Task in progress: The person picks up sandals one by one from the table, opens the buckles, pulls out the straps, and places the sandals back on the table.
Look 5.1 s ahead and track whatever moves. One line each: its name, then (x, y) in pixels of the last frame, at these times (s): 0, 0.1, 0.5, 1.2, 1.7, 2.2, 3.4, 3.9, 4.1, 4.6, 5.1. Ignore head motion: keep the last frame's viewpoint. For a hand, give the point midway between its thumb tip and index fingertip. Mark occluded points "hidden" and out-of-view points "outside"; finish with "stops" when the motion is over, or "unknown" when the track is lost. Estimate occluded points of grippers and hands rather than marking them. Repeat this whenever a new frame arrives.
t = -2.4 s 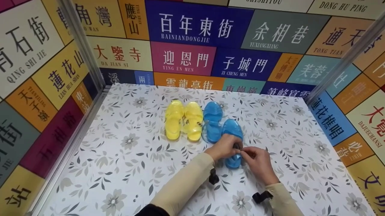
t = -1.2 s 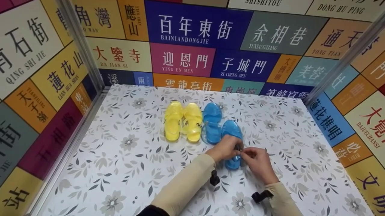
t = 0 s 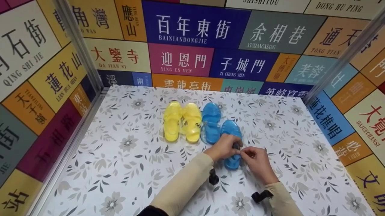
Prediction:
left hand: (245, 147) (245, 147) (245, 146) (245, 142) (238, 145) (239, 143) (240, 144) (237, 141) (240, 142) stops
right hand: (244, 149) (243, 149) (243, 148) (242, 146) (248, 141) (241, 144) stops

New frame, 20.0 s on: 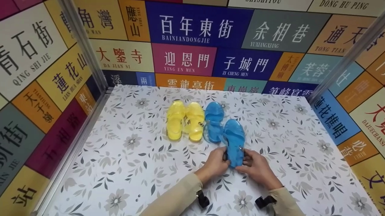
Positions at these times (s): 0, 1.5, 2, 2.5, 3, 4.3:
blue jelly sandal: (235, 143) (237, 135) (238, 131) (236, 126) stops
left hand: (233, 154) (236, 147) (238, 140) (236, 137) stops
right hand: (242, 155) (247, 146) (247, 141) (246, 137) (247, 136) (245, 134)

